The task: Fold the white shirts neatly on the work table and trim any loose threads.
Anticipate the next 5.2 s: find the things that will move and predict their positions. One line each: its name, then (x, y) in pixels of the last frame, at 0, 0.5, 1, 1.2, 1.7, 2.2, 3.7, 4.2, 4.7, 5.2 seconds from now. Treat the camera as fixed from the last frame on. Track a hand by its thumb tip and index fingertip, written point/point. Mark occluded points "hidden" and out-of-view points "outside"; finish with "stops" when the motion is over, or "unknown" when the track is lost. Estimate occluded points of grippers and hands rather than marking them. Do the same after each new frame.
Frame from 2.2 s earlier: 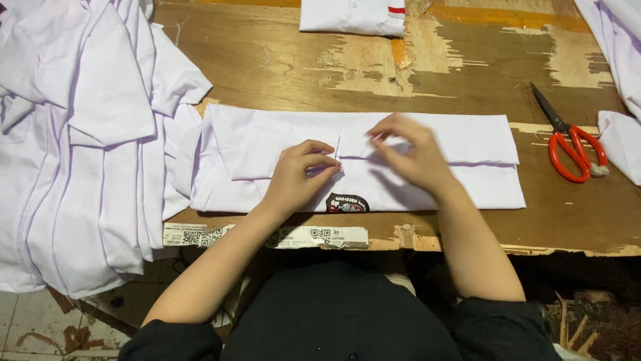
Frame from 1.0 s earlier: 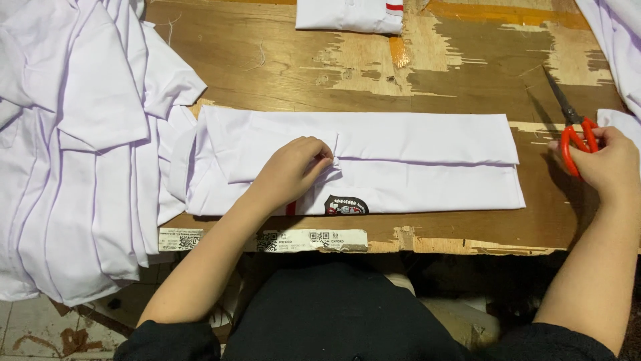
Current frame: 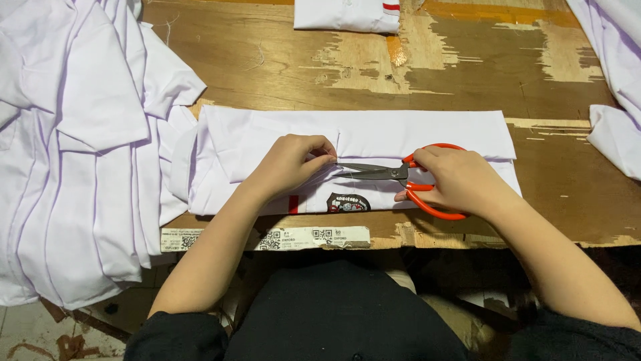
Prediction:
white shirt with black badge: (353, 160) (350, 160) (350, 159) (350, 159) (357, 165) (357, 165) (357, 165) (357, 165) (357, 165) (345, 172)
red-handled scissors: (407, 175) (406, 175) (402, 173) (404, 174) (429, 190) (449, 189) (571, 173) stops
left hand: (331, 158)/(334, 156) (332, 158)/(334, 157) (331, 158)/(334, 157) (332, 156)/(332, 156) (369, 190)/(368, 188) (332, 147)/(335, 140) (287, 191)/(277, 160) (269, 194)/(273, 178) (217, 202)/(220, 191) (436, 187)/(423, 142)
right hand: (403, 195)/(419, 171) (407, 196)/(424, 172) (406, 192)/(421, 169) (405, 193)/(425, 174) (417, 214)/(444, 191) (431, 215)/(456, 189) (427, 189)/(448, 198) (575, 189)/(579, 198) (591, 169)/(589, 183) (476, 153)/(510, 164)

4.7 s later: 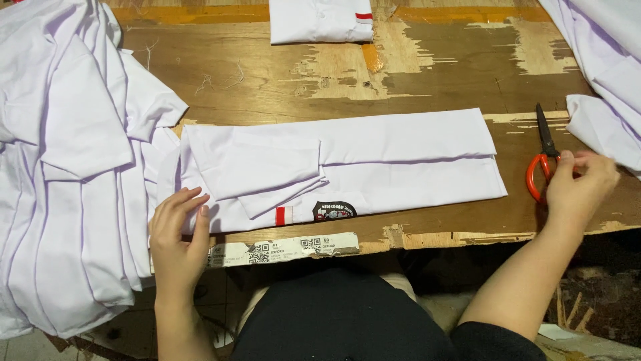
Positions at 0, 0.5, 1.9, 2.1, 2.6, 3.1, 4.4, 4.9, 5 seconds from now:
white shirt with black badge: (337, 168) (328, 172) (299, 168) (300, 170) (305, 168) (305, 163) (297, 165) (302, 165) (303, 166)
left hand: (205, 210)/(207, 200) (419, 180)/(404, 138) (405, 114)/(393, 103) (398, 123)/(378, 116) (364, 113)/(362, 119) (362, 137)/(353, 121) (418, 89)/(403, 100) (371, 167)/(370, 138) (372, 166)/(371, 137)
right hand: (570, 152)/(570, 166) (457, 145)/(491, 154) (419, 204)/(417, 167) (399, 204)/(398, 175) (373, 203)/(356, 181) (363, 204)/(359, 171) (416, 169)/(431, 186) (371, 180)/(378, 147) (371, 181)/(378, 147)

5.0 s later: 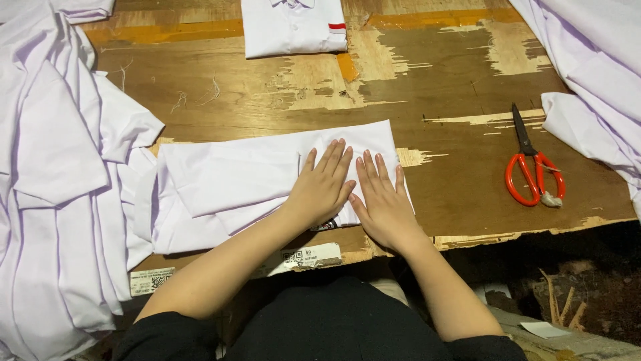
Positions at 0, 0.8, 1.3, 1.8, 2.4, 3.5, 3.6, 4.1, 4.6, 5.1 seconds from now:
white shirt with black badge: (278, 189) (280, 185) (275, 181) (218, 180) (217, 173) (321, 179) (324, 177) (316, 177) (318, 172) (315, 169)
left hand: (351, 182)/(350, 152) (336, 182)/(337, 153) (348, 194)/(334, 160) (251, 193)/(263, 163) (212, 214)/(232, 191) (293, 193)/(288, 185) (289, 199)/(283, 192) (281, 198)/(272, 198) (272, 152)/(265, 166) (258, 141)/(237, 134)
right hand: (351, 196)/(357, 161) (384, 164)/(399, 167) (369, 150)/(369, 136) (208, 150)/(216, 145) (142, 201)/(177, 199) (373, 189)/(368, 190) (378, 201)/(374, 198) (367, 187)/(373, 200) (357, 136)/(356, 152) (363, 133)/(361, 154)

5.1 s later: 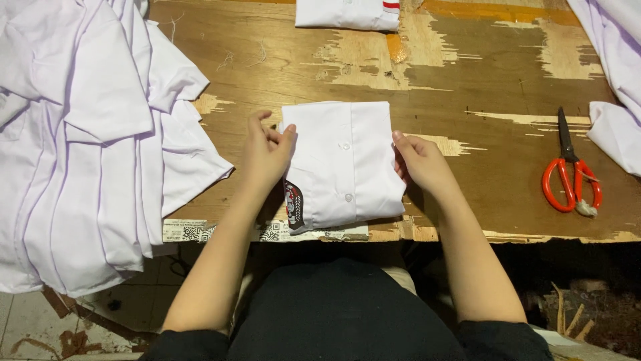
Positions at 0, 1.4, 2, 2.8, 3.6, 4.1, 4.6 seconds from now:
left hand: (289, 128)/(268, 117) (369, 136)/(365, 116) (342, 147)/(331, 118) (374, 187)/(359, 146) (352, 202)/(359, 192) (286, 158)/(274, 139) (274, 154)/(275, 145)
right hand: (396, 133)/(390, 155) (395, 193)/(387, 194) (398, 219)/(403, 196) (392, 126)/(398, 126) (364, 125)/(356, 108) (340, 120)/(341, 120) (557, 63)/(520, 87)

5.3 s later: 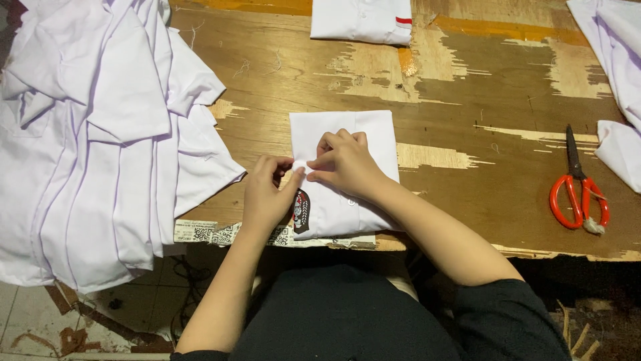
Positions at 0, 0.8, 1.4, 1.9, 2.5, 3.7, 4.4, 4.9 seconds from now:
white shirt with black badge: (346, 174) (346, 172) (346, 171) (350, 169) (353, 167) (356, 142) (350, 162) (340, 159)
left hand: (301, 170)/(291, 164) (299, 170)/(287, 147) (309, 121)/(300, 107) (311, 121)/(303, 106) (312, 132)/(306, 141) (326, 99)/(325, 89) (368, 254)/(378, 219) (357, 240)/(361, 199)
right hand: (309, 179)/(314, 169) (559, 103)/(531, 117) (339, 163)/(343, 147) (409, 116)/(404, 125) (421, 133)/(422, 116) (389, 115)/(396, 113) (418, 147)/(435, 121) (374, 134)/(389, 89)

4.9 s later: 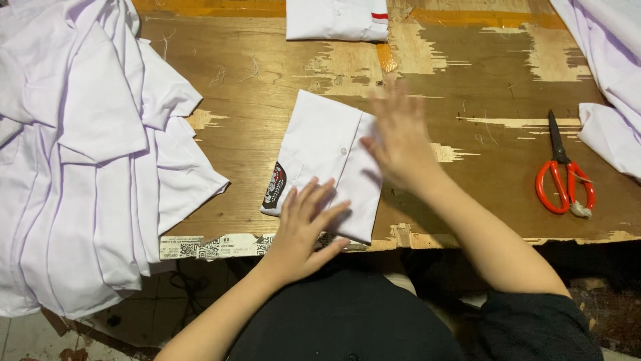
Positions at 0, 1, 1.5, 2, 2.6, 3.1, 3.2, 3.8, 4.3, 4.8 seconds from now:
white shirt with black badge: (325, 165) (337, 169) (336, 169) (384, 101) (361, 155) (341, 159) (335, 160) stops
left hand: (349, 246)/(349, 204) (325, 216)/(324, 204) (316, 126)/(296, 111) (312, 91)/(333, 83) (322, 206)/(314, 195) (287, 132)/(282, 101) (280, 122)/(273, 98) (277, 130)/(273, 138) (261, 125)/(268, 118) (279, 128)/(276, 126)
right hand: (358, 137)/(370, 89) (371, 97)/(379, 98) (367, 129)/(370, 122) (365, 165)/(371, 165) (390, 124)/(407, 122) (380, 215)/(368, 226) (384, 236)/(375, 229) (362, 110)/(368, 118) (366, 109)/(364, 101) (364, 118)/(361, 108)

